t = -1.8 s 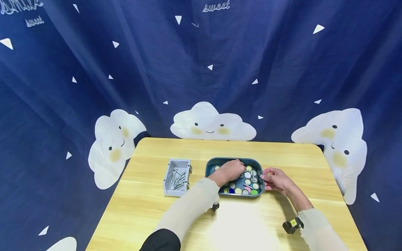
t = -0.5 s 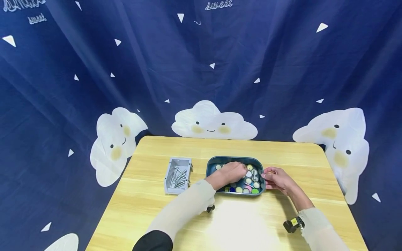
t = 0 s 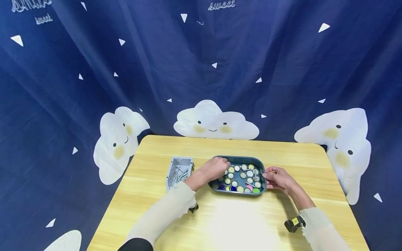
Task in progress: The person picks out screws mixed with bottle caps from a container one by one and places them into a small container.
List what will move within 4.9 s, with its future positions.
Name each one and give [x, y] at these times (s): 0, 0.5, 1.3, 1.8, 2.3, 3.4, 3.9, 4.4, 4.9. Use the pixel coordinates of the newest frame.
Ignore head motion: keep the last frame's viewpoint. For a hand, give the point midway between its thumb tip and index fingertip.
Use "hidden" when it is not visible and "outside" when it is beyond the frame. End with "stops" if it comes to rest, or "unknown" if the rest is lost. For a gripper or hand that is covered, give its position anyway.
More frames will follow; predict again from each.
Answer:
silver screw: [226, 168] [205, 164] hidden hidden hidden hidden hidden hidden hidden
left hand: [225, 168] [202, 163] [179, 172] [180, 174] [187, 160] [238, 167] [251, 182] [253, 186] [253, 186]

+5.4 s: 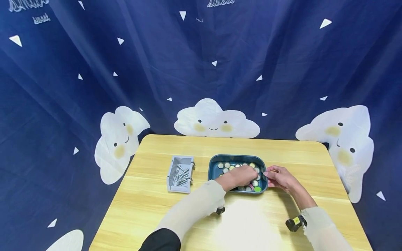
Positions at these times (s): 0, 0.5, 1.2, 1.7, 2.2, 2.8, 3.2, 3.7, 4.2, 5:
silver screw: hidden [247, 169] [213, 163] [193, 163] hidden hidden hidden hidden hidden hidden
left hand: [251, 181] [239, 174] [211, 164] [192, 163] [183, 168] [183, 174] [185, 173] [191, 162] [212, 157] [243, 167]

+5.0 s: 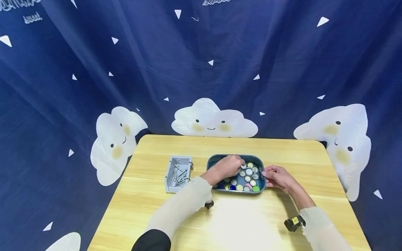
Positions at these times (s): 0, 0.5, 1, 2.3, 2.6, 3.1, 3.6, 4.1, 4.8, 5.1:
silver screw: [255, 174] [255, 174] hidden [250, 172] [238, 168] [211, 162] [190, 164] hidden hidden hidden
left hand: [241, 167] [252, 172] [256, 174] [247, 171] [235, 169] [210, 162] [189, 163] [179, 169] [177, 174] [181, 164]

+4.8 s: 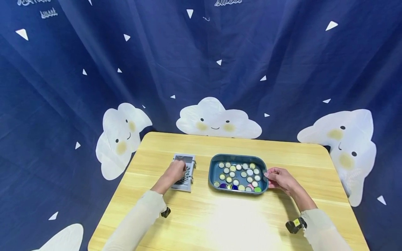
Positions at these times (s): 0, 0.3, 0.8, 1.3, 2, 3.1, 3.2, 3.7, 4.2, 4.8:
silver screw: hidden hidden hidden hidden hidden hidden hidden hidden [242, 167] [217, 165]
left hand: [180, 171] [185, 162] [203, 154] [227, 158] [247, 167] [252, 169] [251, 169] [248, 169] [239, 166] [215, 165]

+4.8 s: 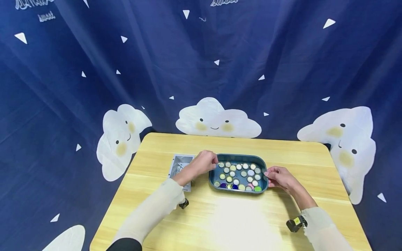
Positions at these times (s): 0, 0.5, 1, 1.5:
silver screw: [217, 165] [194, 163] hidden hidden
left hand: [214, 165] [191, 161] [180, 172] [181, 174]

